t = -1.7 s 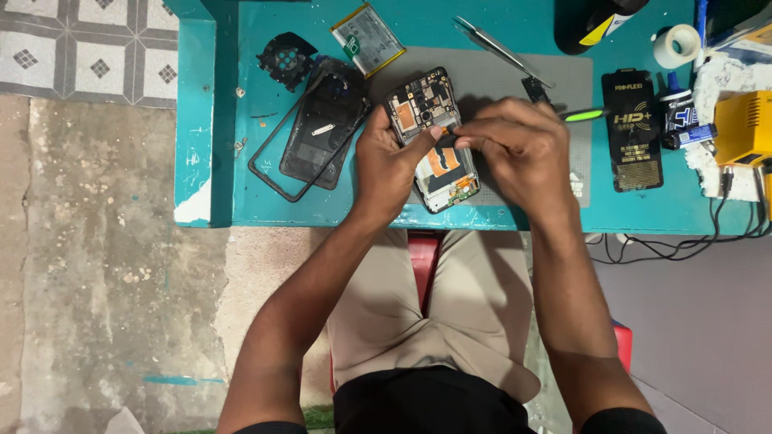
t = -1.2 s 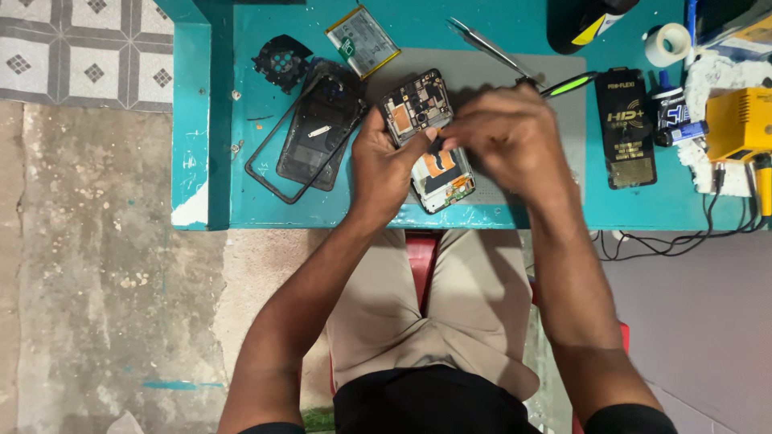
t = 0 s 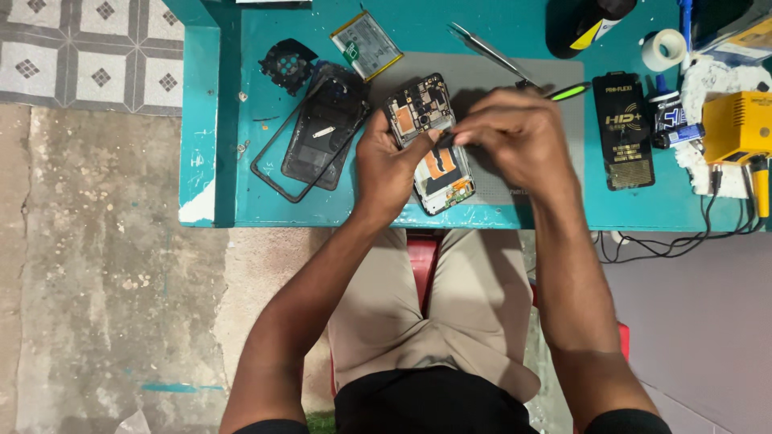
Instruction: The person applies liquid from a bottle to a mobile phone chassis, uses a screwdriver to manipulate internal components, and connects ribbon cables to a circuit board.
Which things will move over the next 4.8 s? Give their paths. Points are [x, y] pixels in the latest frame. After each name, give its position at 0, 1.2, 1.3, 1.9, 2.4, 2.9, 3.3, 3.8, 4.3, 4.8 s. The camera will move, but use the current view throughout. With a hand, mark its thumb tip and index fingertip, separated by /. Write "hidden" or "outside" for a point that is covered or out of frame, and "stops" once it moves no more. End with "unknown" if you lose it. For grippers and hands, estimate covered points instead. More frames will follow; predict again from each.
opened phone chassis: [429, 143] [432, 148] [430, 148] [440, 149] [453, 148] [454, 147] [455, 150] [452, 154] [455, 142] [464, 139]
green and black toothbrush: [554, 96] [567, 89] [569, 95] [579, 124] stops
left hand: [434, 133]/[421, 114] [435, 138]/[424, 117] [433, 137]/[421, 120] [413, 160]/[423, 122] [444, 147]/[441, 127] [449, 152]/[448, 129] [445, 152]/[448, 132] [441, 154]/[442, 136] [448, 149]/[447, 125] [453, 168]/[453, 133]
right hand: [458, 133]/[454, 128] [486, 144]/[485, 135] [521, 114]/[526, 102] [495, 139]/[500, 106] [474, 139]/[487, 109] [477, 140]/[487, 114] [478, 143]/[487, 116] [477, 148]/[485, 121] [456, 153]/[469, 104] [455, 150]/[468, 103]

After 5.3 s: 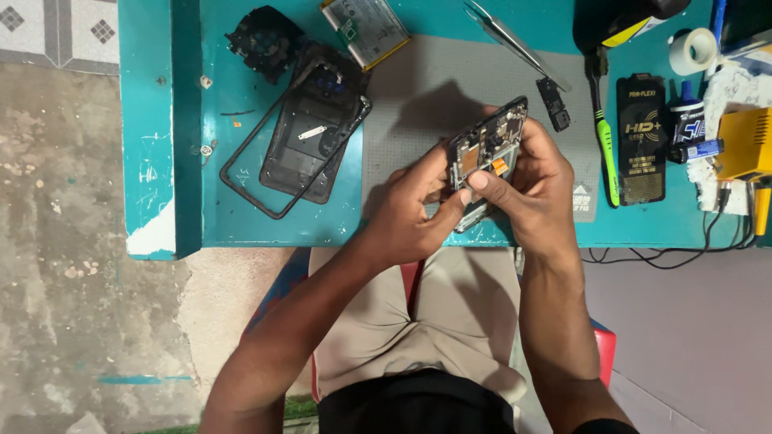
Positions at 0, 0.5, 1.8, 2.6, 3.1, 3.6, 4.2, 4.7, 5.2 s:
opened phone chassis: [485, 160] [484, 162] [471, 164] [467, 162] [466, 165] [459, 162] [459, 162] [459, 163] [469, 162]
left hand: [465, 194]/[471, 149] [464, 195]/[470, 147] [444, 163]/[454, 162] [437, 157]/[454, 159] [438, 154]/[457, 152] [431, 141]/[441, 152] [430, 143]/[444, 153] [430, 144]/[444, 136] [447, 165]/[452, 143]
right hand: [471, 176]/[489, 116] [469, 175]/[483, 114] [457, 171]/[473, 110] [456, 168]/[465, 114] [451, 163]/[463, 115] [444, 154]/[458, 122] [449, 154]/[458, 120] [444, 152]/[461, 117] [463, 162]/[474, 126]

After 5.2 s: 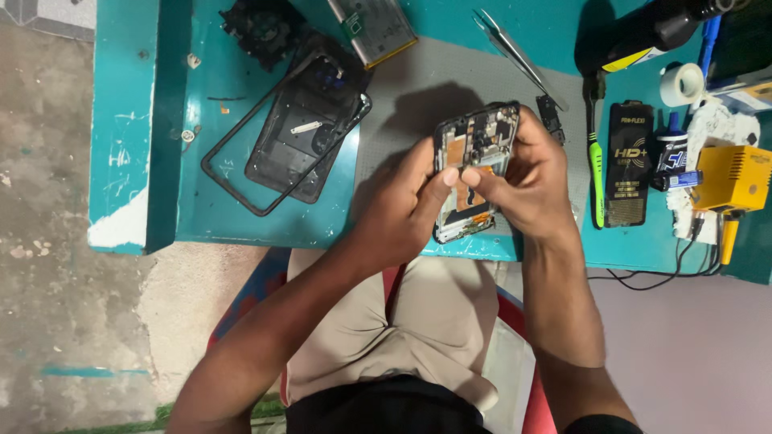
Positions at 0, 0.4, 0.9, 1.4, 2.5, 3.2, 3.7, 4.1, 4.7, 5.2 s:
opened phone chassis: [473, 170] [488, 172] [493, 176] [484, 174] [478, 162] [462, 161] [458, 165] [456, 168] [462, 169] [464, 167]
left hand: [453, 172]/[458, 148] [459, 194]/[466, 154] [462, 205]/[469, 160] [454, 197]/[454, 158] [445, 189]/[452, 164] [438, 147]/[450, 136] [434, 152]/[452, 139] [427, 150]/[448, 138] [439, 167]/[449, 144] [437, 169]/[448, 145]
right hand: [466, 169]/[480, 133] [468, 193]/[490, 146] [464, 197]/[489, 153] [458, 189]/[484, 158] [456, 182]/[482, 146] [473, 174]/[474, 96] [486, 169]/[473, 103] [476, 183]/[473, 103] [474, 172]/[471, 117] [479, 169]/[472, 122]

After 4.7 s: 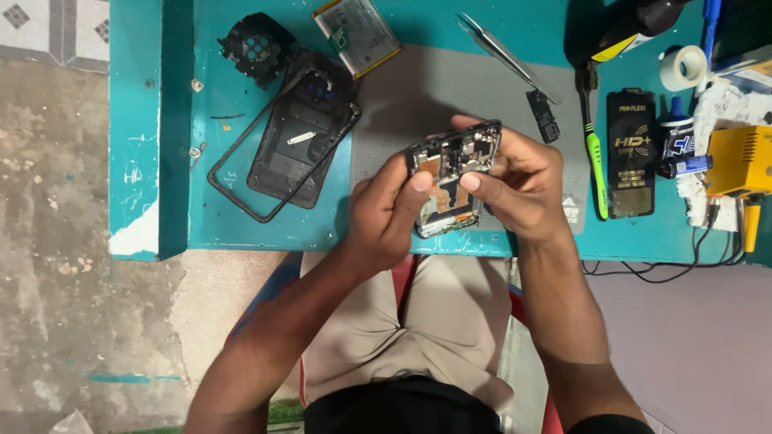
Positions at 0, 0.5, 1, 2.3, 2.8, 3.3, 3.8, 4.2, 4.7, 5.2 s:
opened phone chassis: [452, 176] [453, 175] [454, 171] [445, 176] [437, 180] [448, 178] [457, 175] [450, 171] [443, 175] [441, 174]
left hand: [425, 176]/[437, 152] [421, 179]/[434, 153] [421, 180]/[434, 155] [416, 161]/[431, 149] [411, 162]/[429, 150] [422, 186]/[432, 153] [426, 188]/[434, 157] [425, 180]/[432, 160] [418, 162]/[430, 149] [418, 160]/[430, 144]
right hand: [466, 178]/[460, 123] [471, 175]/[461, 129] [470, 171]/[466, 127] [460, 168]/[456, 143] [467, 174]/[453, 134] [466, 182]/[455, 150] [464, 187]/[462, 156] [460, 178]/[456, 161] [458, 168]/[448, 139] [460, 168]/[449, 133]

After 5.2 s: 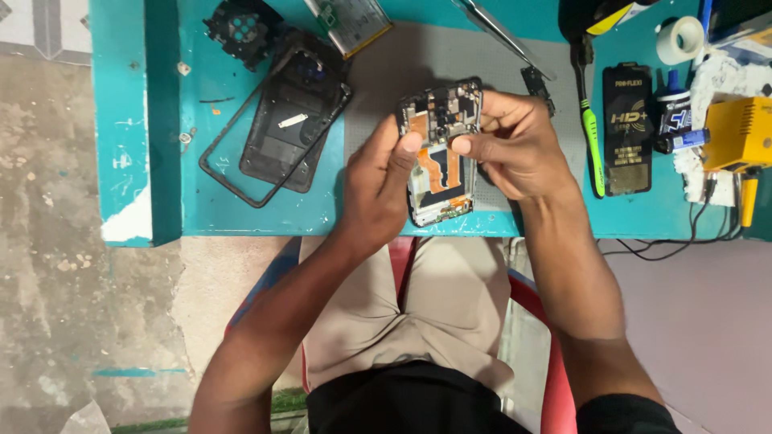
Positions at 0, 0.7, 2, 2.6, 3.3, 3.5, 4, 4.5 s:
opened phone chassis: [439, 151] [443, 150] [478, 139] [481, 121] [481, 118] [483, 116] [483, 119] [471, 123]
left hand: [414, 135]/[426, 119] [411, 137]/[431, 135] [473, 140]/[473, 107] [468, 127]/[459, 115] [463, 130]/[456, 116] [465, 134]/[458, 105] [462, 141]/[457, 108] [460, 118]/[456, 81]
right hand: [458, 144]/[446, 108] [455, 128]/[449, 63] [513, 107]/[512, 116] [512, 99]/[490, 94] [496, 101]/[475, 94] [504, 99]/[476, 95] [501, 110]/[477, 105] [492, 97]/[465, 76]

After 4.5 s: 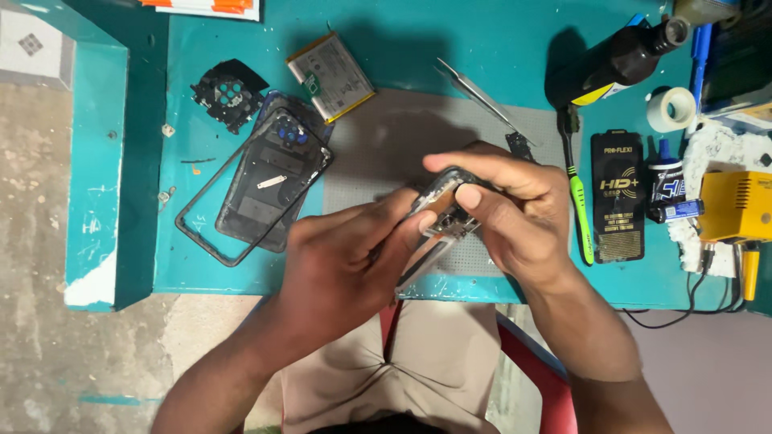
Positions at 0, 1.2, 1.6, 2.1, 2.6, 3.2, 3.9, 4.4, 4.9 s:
opened phone chassis: [440, 223] [435, 205] [437, 198] [442, 197] [443, 198] [441, 195] [442, 194] [435, 207] [426, 204]
left hand: [425, 222]/[422, 186] [413, 189]/[420, 176] [412, 195]/[420, 167] [415, 206]/[415, 153] [420, 206]/[416, 153] [414, 202]/[415, 152] [409, 199]/[416, 156] [408, 194]/[407, 174] [392, 187]/[394, 174]
right hand: [467, 193]/[441, 167] [459, 171]/[447, 98] [469, 168]/[458, 98] [465, 167]/[468, 87] [442, 169]/[463, 74] [435, 168]/[459, 83] [436, 169]/[469, 89] [433, 180]/[446, 102] [466, 171]/[447, 95]

